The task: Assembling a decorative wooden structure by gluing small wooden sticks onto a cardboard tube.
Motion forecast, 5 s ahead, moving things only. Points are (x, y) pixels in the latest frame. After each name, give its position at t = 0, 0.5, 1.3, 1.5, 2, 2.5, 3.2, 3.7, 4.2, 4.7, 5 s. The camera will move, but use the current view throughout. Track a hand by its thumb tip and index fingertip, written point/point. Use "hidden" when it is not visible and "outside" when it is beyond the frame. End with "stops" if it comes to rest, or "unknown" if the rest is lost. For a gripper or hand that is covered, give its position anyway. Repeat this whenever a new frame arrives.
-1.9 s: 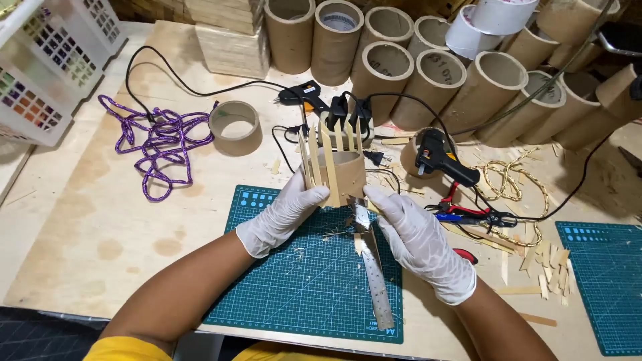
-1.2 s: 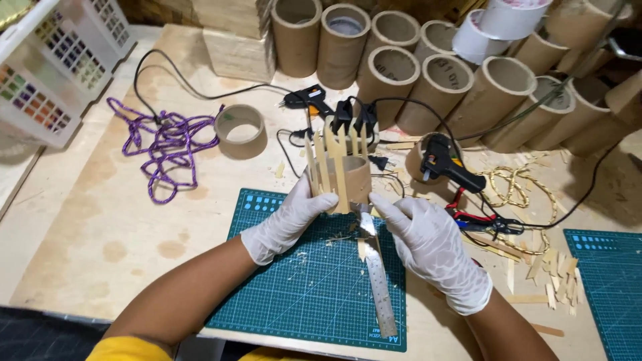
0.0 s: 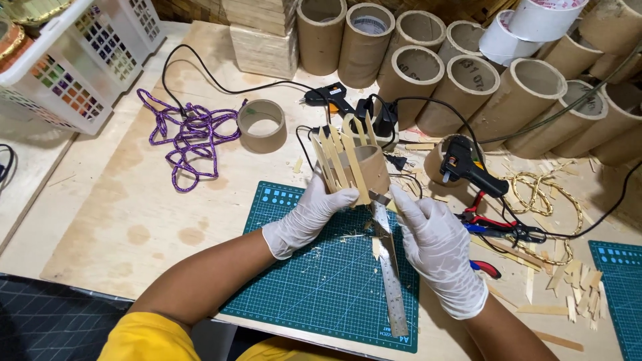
cardboard tube with pointed wooden sticks: (355, 168) (357, 170) (352, 168) (348, 168) (349, 168) (352, 172) (348, 166) (328, 150) (322, 147) stops
pale yellow utility knife: (389, 204) (396, 207) (380, 200) (380, 202) (378, 206) hidden hidden (411, 244) (399, 252) stops
left hand: (366, 196)/(342, 149) (368, 195)/(346, 146) (355, 194)/(339, 149) (355, 197)/(356, 159) (356, 193)/(349, 149) (360, 199)/(348, 156) (350, 189)/(340, 148) (329, 174)/(314, 141) (320, 170)/(303, 135) (332, 163)/(307, 130) (334, 164)/(310, 133)
right hand: (406, 217)/(395, 191) (414, 218)/(396, 194) (408, 224)/(384, 191) (389, 229)/(379, 195) (406, 230)/(381, 198) (408, 233)/(377, 198) (419, 229)/(403, 192) (417, 251)/(387, 232) (420, 153)/(403, 139) (376, 125)/(388, 118) (377, 119)/(391, 123)

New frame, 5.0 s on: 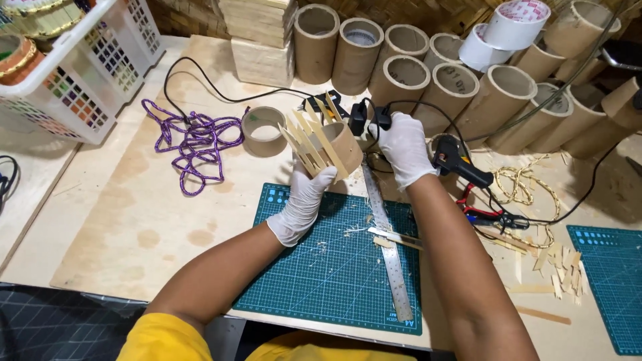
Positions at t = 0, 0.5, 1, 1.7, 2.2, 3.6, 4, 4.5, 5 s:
black power adapter: (381, 120) (383, 117) (383, 116) (380, 117) (382, 115) (418, 85) (457, 75) hidden hidden
left hand: (340, 165)/(316, 138) (343, 168)/(319, 138) (334, 170)/(311, 145) (329, 160)/(306, 137) stops
right hand: (375, 124)/(388, 128) (379, 123)/(394, 125) (382, 121)/(396, 127) (373, 119)/(391, 125) (376, 115)/(390, 121) (423, 82)/(430, 82) (456, 69)/(465, 65) (464, 93)/(455, 89) (395, 163)/(388, 151)

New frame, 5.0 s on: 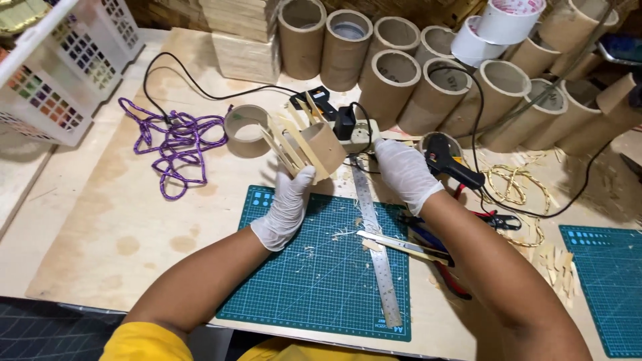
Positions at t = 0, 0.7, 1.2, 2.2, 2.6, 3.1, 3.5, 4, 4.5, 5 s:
cardboard tube with pointed wooden sticks: (310, 148) (309, 147) (310, 148) (309, 148) (310, 146) (309, 146) (311, 147) (312, 146) (312, 148) (351, 177)
black two-pin plug with cord: (373, 155) (389, 117) (381, 113) (374, 115) (372, 115) (370, 114) (366, 118) (367, 120) (366, 133) (366, 133)
left hand: (313, 162)/(296, 141) (312, 163)/(288, 136) (312, 162)/(291, 139) (314, 156)/(300, 139) (317, 158)/(302, 139) (310, 160)/(291, 138) (306, 163)/(289, 143) (315, 162)/(293, 137) (316, 159)/(298, 136) (355, 200)/(343, 147)
right hand: (386, 161)/(379, 148) (386, 123)/(379, 114) (374, 124)/(369, 115) (371, 127)/(366, 115) (371, 124)/(366, 114) (367, 123)/(361, 114) (361, 125)/(360, 111) (361, 128)/(362, 115) (412, 112)/(388, 92) (378, 217)/(392, 157)

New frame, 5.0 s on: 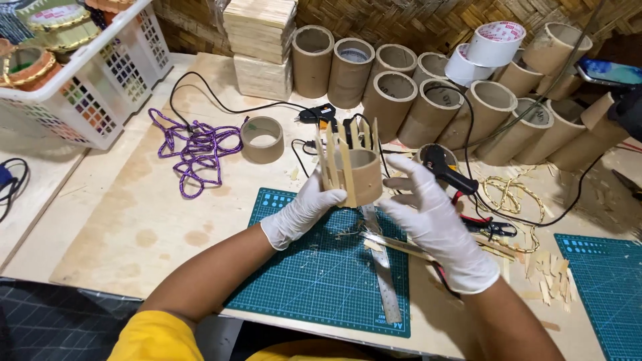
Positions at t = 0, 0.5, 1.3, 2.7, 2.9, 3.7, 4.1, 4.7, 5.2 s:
cardboard tube with pointed wooden sticks: (351, 172) (342, 186) (335, 187) (333, 185) (335, 184) (336, 183) (330, 181) (334, 186) (333, 186)
left hand: (355, 191)/(344, 148) (350, 206)/(336, 163) (342, 199)/(331, 161) (343, 202)/(326, 160) (340, 195)/(327, 157) (337, 190)/(327, 161) (328, 189)/(317, 157) (337, 194)/(325, 159) (333, 196)/(322, 161)
right hand: (374, 203)/(386, 151) (360, 209)/(363, 194) (376, 198)/(375, 197) (378, 184)/(370, 183) (377, 183)/(370, 174) (365, 199)/(358, 201) (376, 182)/(369, 183) (372, 193)/(365, 199) (361, 200)/(357, 198)

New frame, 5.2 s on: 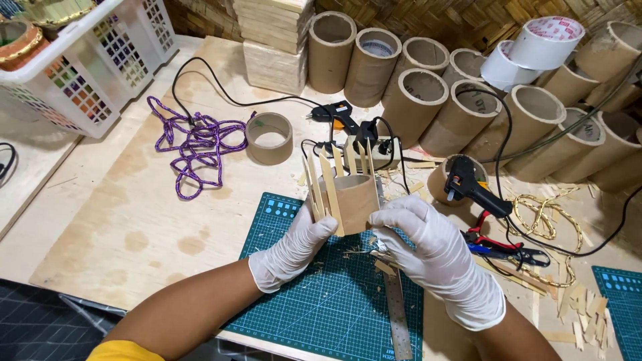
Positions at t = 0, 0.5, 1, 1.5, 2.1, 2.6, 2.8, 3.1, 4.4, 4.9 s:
cardboard tube with pointed wooden sticks: (344, 200) (347, 201) (344, 202) (348, 203) (348, 205) (362, 233) (365, 234) (341, 200) (339, 199) (338, 196)
pale yellow utility knife: (420, 275) (420, 275) (420, 275) (420, 275) (420, 275) (420, 275) (420, 275) (420, 275) (419, 283) (416, 248)
left hand: (344, 213)/(333, 168) (342, 224)/(348, 177) (336, 225)/(343, 180) (343, 228)/(346, 181) (353, 243)/(337, 176) (359, 286)/(341, 184) (360, 283)/(354, 193) (350, 236)/(341, 185) (333, 225)/(341, 178) (331, 220)/(333, 177)
right hand: (378, 223)/(374, 221) (385, 217)/(382, 223) (378, 228)/(377, 217) (390, 223)/(383, 225) (443, 198)/(430, 192) (440, 209)/(423, 180) (450, 218)/(427, 184) (488, 242)/(471, 223) (434, 298)/(434, 300) (428, 270)/(419, 244)

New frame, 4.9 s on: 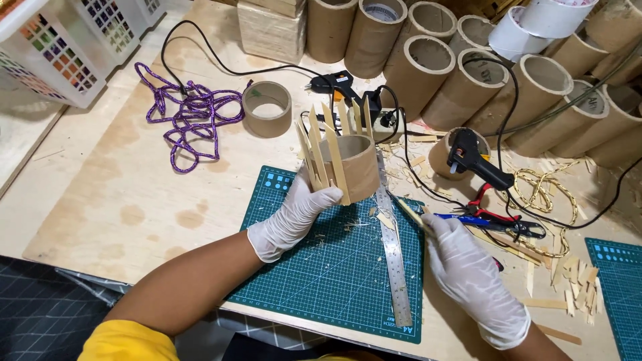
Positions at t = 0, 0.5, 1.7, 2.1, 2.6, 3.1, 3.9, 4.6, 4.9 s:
cardboard tube with pointed wooden sticks: (343, 165) (349, 171) (366, 188) (366, 185) (366, 187) (366, 183) (361, 178) (364, 177) (376, 174)
left hand: (338, 188)/(338, 147) (357, 185)/(343, 147) (357, 208)/(370, 164) (360, 210)/(369, 164) (386, 206)/(372, 160) (368, 216)/(365, 154) (364, 216)/(352, 148) (367, 209)/(350, 148) (384, 205)/(365, 151)
right hand: (430, 241)/(421, 216) (389, 224)/(380, 212) (385, 231)/(381, 226) (384, 234)/(384, 222) (387, 237)/(377, 228) (382, 227)/(376, 218) (376, 226)/(372, 217) (369, 219)/(380, 210) (377, 219)/(386, 206)

